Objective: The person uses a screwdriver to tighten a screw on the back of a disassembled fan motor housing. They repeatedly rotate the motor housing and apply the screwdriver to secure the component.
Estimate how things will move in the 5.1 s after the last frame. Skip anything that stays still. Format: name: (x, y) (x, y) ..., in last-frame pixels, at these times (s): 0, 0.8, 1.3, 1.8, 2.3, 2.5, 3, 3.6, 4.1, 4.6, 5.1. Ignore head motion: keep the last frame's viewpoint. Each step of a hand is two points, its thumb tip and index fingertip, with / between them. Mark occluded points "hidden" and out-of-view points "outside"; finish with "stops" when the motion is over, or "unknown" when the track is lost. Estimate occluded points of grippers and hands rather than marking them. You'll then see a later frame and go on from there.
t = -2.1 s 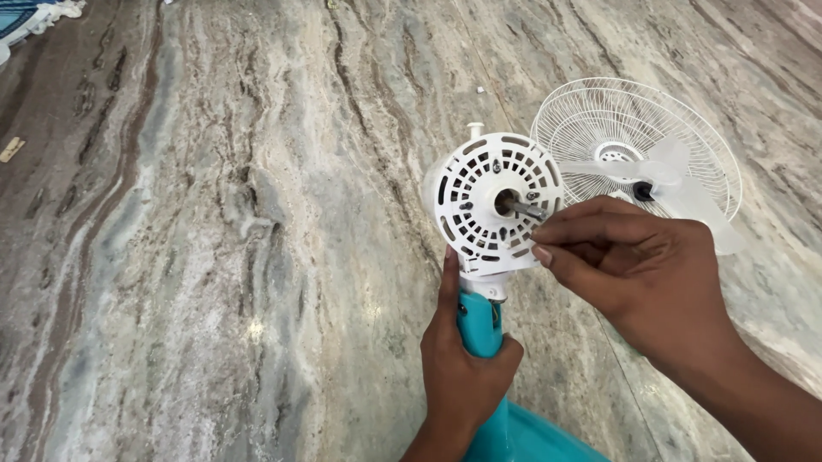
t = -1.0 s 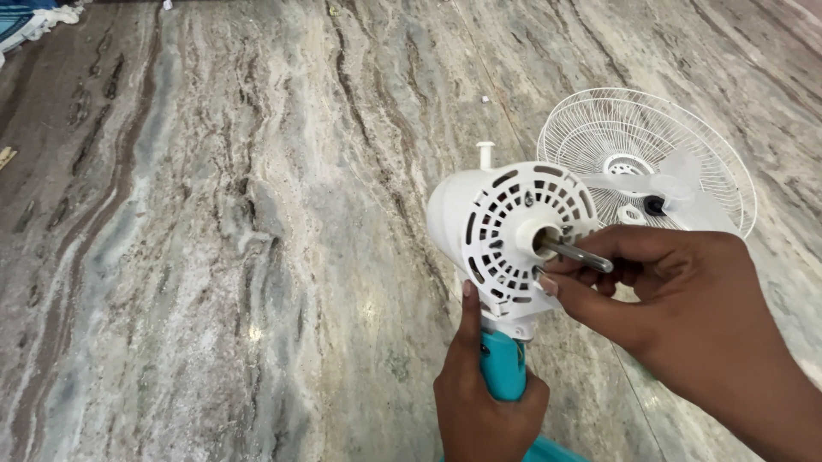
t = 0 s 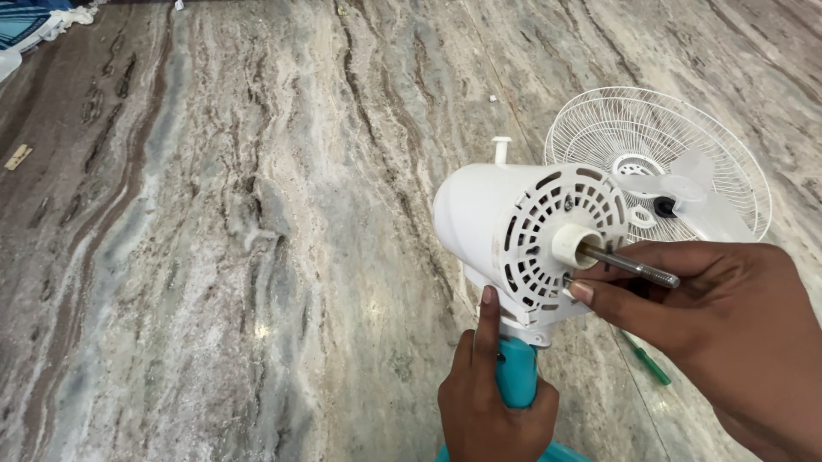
white and teal table fan body: (521, 259) (523, 258) (529, 262) (537, 270) (529, 266) (529, 266) (532, 267) (537, 267) (536, 270) (520, 260) (503, 257)
green screwdriver: (647, 361) (647, 361) (647, 361) (647, 361) (647, 361) (647, 361) (647, 361) (647, 361) (647, 361) (647, 361) (667, 345)
small metal screw: (568, 278) (569, 279) (556, 279) (545, 278) (541, 273) (540, 274) (551, 277) hidden hidden (532, 269) (513, 261)
left hand: (522, 381)/(481, 287) (527, 382)/(485, 287) (521, 388)/(478, 285) (538, 404)/(485, 290) (532, 401)/(479, 288) (531, 400)/(478, 287) (533, 397)/(450, 292) (537, 399)/(459, 290) (538, 403)/(459, 291) (528, 392)/(447, 287) (526, 387)/(439, 287)
right hand: (590, 291)/(597, 270) (584, 294)/(612, 259) (563, 290)/(561, 212) (557, 287)/(611, 227) (578, 301)/(574, 275) (570, 296)/(554, 274) (572, 291)/(568, 272) (584, 288)/(571, 269) (579, 299)/(560, 273) (625, 303)/(625, 301) (650, 339)/(656, 326)

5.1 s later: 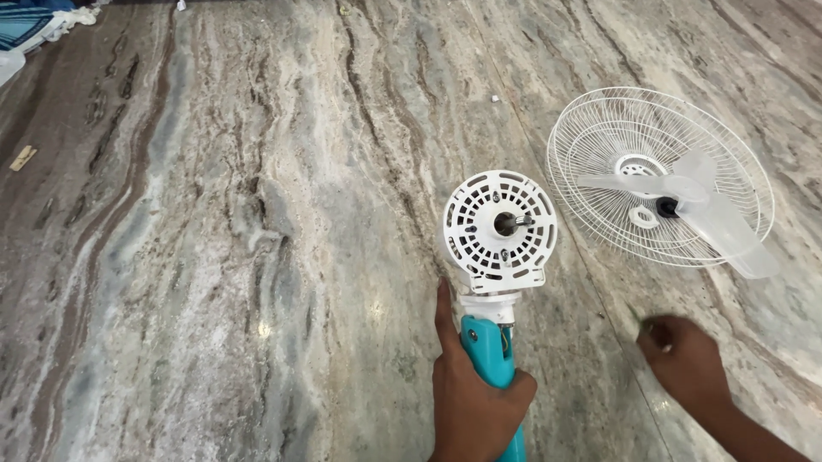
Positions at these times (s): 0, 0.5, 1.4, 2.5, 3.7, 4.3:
green screwdriver: (646, 329) hidden hidden (575, 239) hidden hidden
small metal screw: (505, 255) (501, 252) (512, 256) (502, 251) (526, 253) (520, 253)
right hand: (639, 333)/(645, 321) (596, 282)/(594, 255) (567, 281)/(579, 255) (596, 251)/(590, 215) (573, 273)/(584, 246) (590, 286)/(594, 252)

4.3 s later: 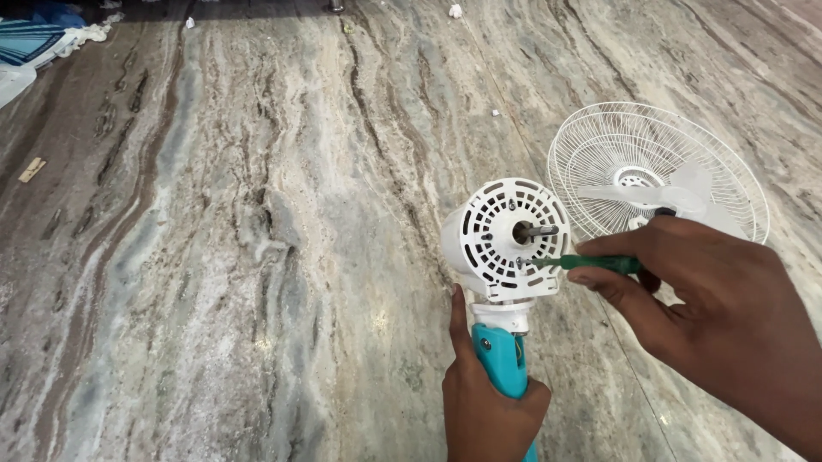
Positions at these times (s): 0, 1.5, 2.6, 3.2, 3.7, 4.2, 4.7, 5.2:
white and teal table fan body: (505, 258) (473, 246) (493, 244) (492, 243) (492, 242) (504, 242) (457, 240) (467, 238)
green screwdriver: (586, 263) (569, 250) (555, 267) (578, 261) (576, 264) (600, 279) (537, 275) (556, 280)
small metal screw: (520, 262) (486, 251) (509, 259) (516, 254) (517, 253) (534, 256) (491, 252) hidden
left hand: (525, 383)/(447, 288) (505, 361)/(424, 279) (509, 358)/(428, 275) (506, 359)/(428, 274) (506, 359)/(427, 277) (516, 361)/(435, 276) (475, 326)/(394, 260) (473, 311)/(402, 254)
right hand: (588, 294)/(592, 261) (593, 276)/(606, 248) (586, 309)/(589, 265) (611, 301)/(602, 255) (611, 315)/(605, 266) (603, 311)/(611, 268) (568, 315)/(564, 280) (572, 264)/(545, 295)

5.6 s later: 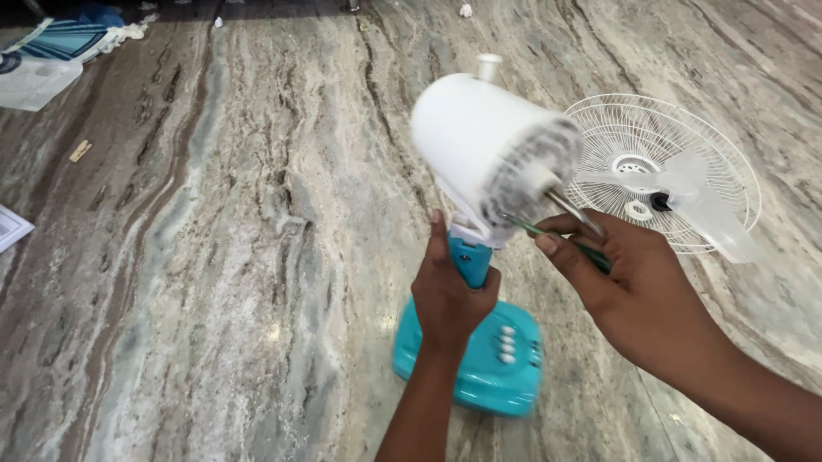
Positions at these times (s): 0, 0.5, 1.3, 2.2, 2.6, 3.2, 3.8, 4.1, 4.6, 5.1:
white and teal table fan body: (478, 193) (483, 196) (468, 217) (457, 205) stops
green screwdriver: (565, 244) (539, 267) (530, 282) (562, 255) (560, 258) (543, 257) (541, 265) (529, 255) (540, 258) (523, 256)
left hand: (482, 265)/(423, 216) (463, 270)/(406, 207) (541, 119)/(520, 18) (450, 94)/(423, 78) (448, 94)/(421, 78) (452, 94)/(426, 83) (449, 94)/(421, 89) (450, 94)/(418, 93) (449, 99)/(419, 94) (469, 97)/(436, 85)
right hand: (541, 243)/(537, 245) (517, 275)/(530, 260) (521, 294)/(526, 275) (550, 263)/(541, 248) (548, 268)/(542, 253) (542, 271)/(548, 263) (531, 273)/(537, 270) (529, 275)/(539, 263) (533, 273)/(537, 265) (529, 262)/(515, 279)

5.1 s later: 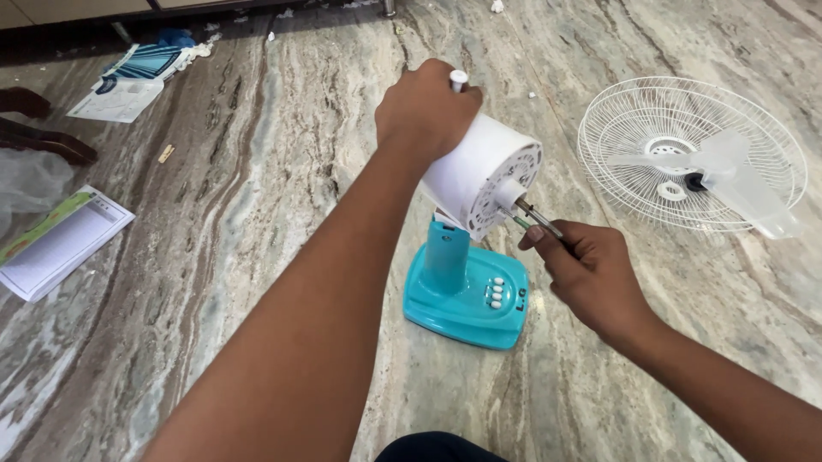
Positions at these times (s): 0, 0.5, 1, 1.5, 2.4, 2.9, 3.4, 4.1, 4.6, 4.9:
white and teal table fan body: (474, 193) (473, 194) (472, 193) (469, 191) (470, 192) (474, 194) (474, 198) (475, 198) (448, 189) (451, 192)
green screwdriver: (532, 231) (529, 235) (525, 236) (542, 241) (531, 236) (529, 239) (530, 244) (538, 253) (567, 289) (571, 276)
left hand: (478, 92)/(450, 85) (479, 85)/(451, 89) (479, 84)/(449, 86) (472, 84)/(446, 83) (472, 83)/(448, 85) (472, 83)/(450, 84) (474, 90)/(450, 93) (471, 90)/(447, 97) (439, 79)/(437, 109) (444, 80)/(439, 110)
right hand: (536, 236)/(526, 253) (538, 246)/(525, 239) (533, 238)/(515, 250) (530, 241)/(528, 243) (524, 239)/(522, 242) (528, 245)/(528, 242) (536, 239)/(520, 256) (535, 255)/(528, 250) (562, 290)/(556, 289) (563, 287)/(558, 269)

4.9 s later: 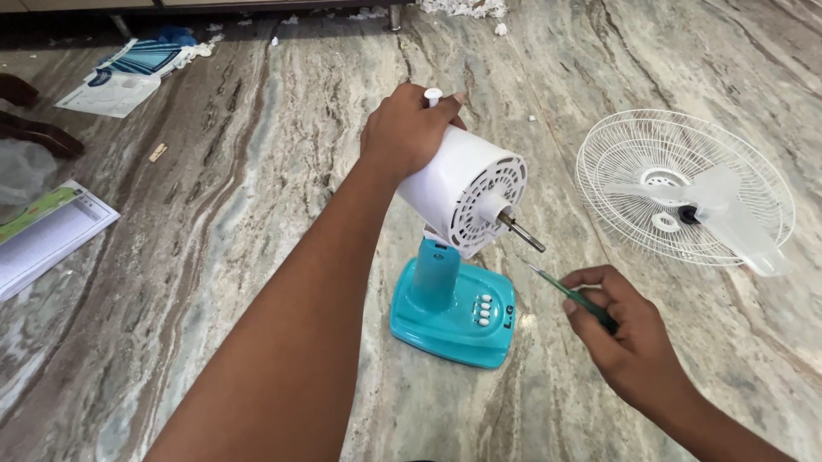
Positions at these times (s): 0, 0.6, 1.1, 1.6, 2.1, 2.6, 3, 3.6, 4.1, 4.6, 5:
green screwdriver: (574, 298) (548, 257) (542, 257) (537, 253) (532, 257) (526, 247) (545, 255) (519, 242) (521, 250) (522, 243) (538, 256)
right hand: (566, 308)/(561, 290) (541, 268)/(536, 246) (539, 272)/(533, 254) (542, 266)/(529, 261) (545, 253)/(527, 270) (541, 255)/(522, 265) (530, 262)/(533, 253) (531, 244)/(514, 255) (525, 257)/(514, 251) (529, 250)/(521, 255) (531, 259)/(524, 251)

